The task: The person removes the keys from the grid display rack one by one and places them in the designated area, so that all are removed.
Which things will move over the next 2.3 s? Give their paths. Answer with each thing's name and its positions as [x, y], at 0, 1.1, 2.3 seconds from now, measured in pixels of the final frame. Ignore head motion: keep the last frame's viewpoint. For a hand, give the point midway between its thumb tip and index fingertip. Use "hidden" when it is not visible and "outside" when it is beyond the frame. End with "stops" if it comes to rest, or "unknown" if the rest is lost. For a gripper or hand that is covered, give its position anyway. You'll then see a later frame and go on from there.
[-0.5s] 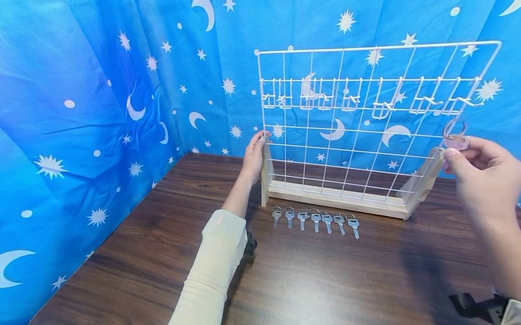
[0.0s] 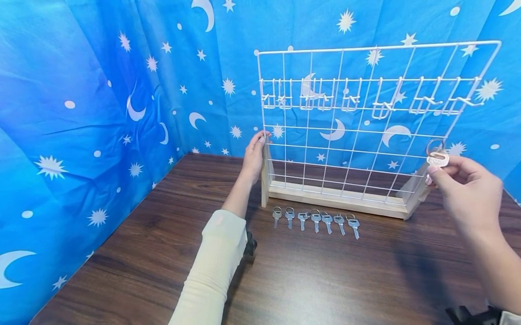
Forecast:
silver key with ring: [438, 159] [399, 190] [382, 216]
right hand: [434, 166] [403, 191] [384, 220]

